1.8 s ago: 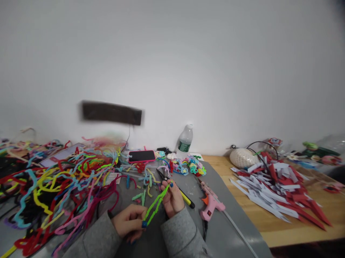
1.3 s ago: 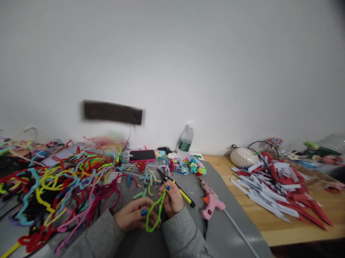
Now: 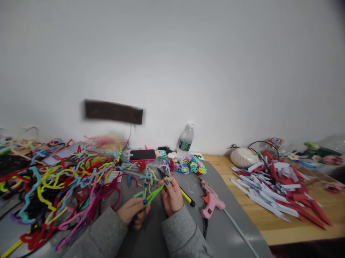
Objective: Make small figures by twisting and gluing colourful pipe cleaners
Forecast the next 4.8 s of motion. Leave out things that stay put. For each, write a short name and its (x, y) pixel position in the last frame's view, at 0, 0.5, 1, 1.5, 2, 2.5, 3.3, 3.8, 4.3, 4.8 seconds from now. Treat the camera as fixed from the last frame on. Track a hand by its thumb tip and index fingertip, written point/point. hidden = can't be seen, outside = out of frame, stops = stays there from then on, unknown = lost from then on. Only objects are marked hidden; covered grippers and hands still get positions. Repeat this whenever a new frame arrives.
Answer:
lime green pipe cleaner: (155, 193) (156, 189) (155, 188) (157, 188) (154, 190) (154, 186) (152, 193) (149, 198) (149, 202) (147, 203)
left hand: (148, 200)/(147, 212) (146, 196)/(142, 209) (146, 196)/(144, 194) (144, 195)/(142, 194) (143, 194)/(142, 197) (143, 194)/(142, 197) (136, 184)/(137, 179) (137, 189)/(136, 189) (136, 191)/(135, 193) (136, 191)/(134, 195)
right hand: (166, 181)/(166, 181) (148, 196)/(146, 193) (154, 187)/(153, 189) (153, 188)/(152, 188) (152, 190)/(150, 191) (155, 187)/(150, 186) (150, 191)/(148, 190) (154, 203)/(151, 201) (159, 207)/(158, 211) (156, 215)/(157, 219)

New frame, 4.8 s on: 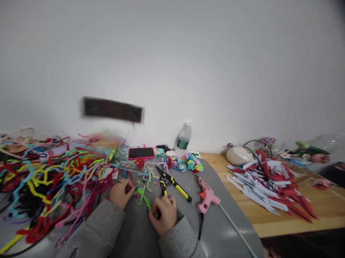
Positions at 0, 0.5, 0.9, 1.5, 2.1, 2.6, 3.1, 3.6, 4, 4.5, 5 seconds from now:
lime green pipe cleaner: (145, 199) (145, 199) (145, 185) (144, 188) (146, 191) (146, 192) (145, 194) (146, 195) (146, 198) (147, 201) (144, 190)
left hand: (134, 187)/(133, 191) (135, 186)/(133, 189) (129, 179)/(129, 182) (137, 191)/(144, 186) (141, 193)/(145, 192) (142, 195)/(146, 195) (141, 193)/(142, 199) (142, 193)/(141, 200) (143, 196)/(144, 202) (143, 196)/(144, 203) (138, 191)/(143, 192)
right hand: (154, 210)/(155, 214) (154, 213)/(156, 215) (161, 191)/(160, 188) (151, 192)/(146, 189) (149, 191)/(150, 191) (149, 190)/(149, 191) (148, 195)/(150, 195) (154, 190)/(152, 188) (148, 195)/(148, 194) (150, 195)/(149, 196) (151, 194)/(149, 187)

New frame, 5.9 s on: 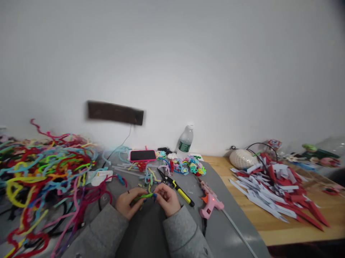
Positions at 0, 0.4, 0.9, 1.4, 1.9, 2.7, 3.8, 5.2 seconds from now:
left hand: (142, 198)/(148, 195) (143, 197)/(148, 194) (141, 196)/(143, 192) (140, 194)/(142, 189) (135, 189)/(136, 187) (139, 191)/(137, 186) (141, 196)/(141, 197) (141, 195)/(139, 201)
right hand: (154, 193)/(155, 194) (157, 188)/(158, 191) (163, 185)/(162, 187) (160, 185)/(160, 187) (156, 188)/(157, 189) (150, 195)/(148, 194) (158, 188)/(155, 186) (157, 188)/(160, 185)

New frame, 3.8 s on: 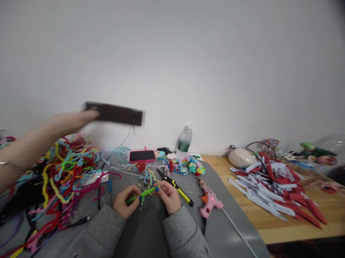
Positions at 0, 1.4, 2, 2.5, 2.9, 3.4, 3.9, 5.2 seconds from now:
pink hot glue gun: (210, 200) (210, 200) (210, 200) (210, 200) (210, 197) (220, 193) (204, 190) (175, 203)
left hand: (140, 197)/(140, 198) (140, 195)/(138, 201) (140, 194)/(139, 200) (140, 194)/(139, 200) (141, 196)/(140, 201) (139, 193)/(140, 199) (139, 194)/(141, 195) (137, 192)/(137, 191)
right hand: (157, 188)/(154, 186) (156, 188)/(159, 185) (156, 188)/(158, 187) (177, 197)/(178, 191) (205, 210)/(202, 207) (215, 204)/(218, 202) (199, 202)/(194, 206) (170, 215)/(165, 215)

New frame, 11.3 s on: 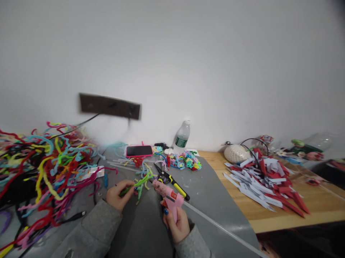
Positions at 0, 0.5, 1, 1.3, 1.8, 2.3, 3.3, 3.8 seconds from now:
pink hot glue gun: (171, 198) (170, 199) (169, 200) (170, 200) (171, 199) (173, 197) (215, 192) (212, 187)
right hand: (166, 209)/(161, 204) (164, 211)/(160, 205) (163, 211)/(160, 202) (164, 211)/(161, 201) (164, 211)/(162, 207) (166, 208)/(163, 206) (209, 193)/(206, 188) (207, 192)/(203, 189)

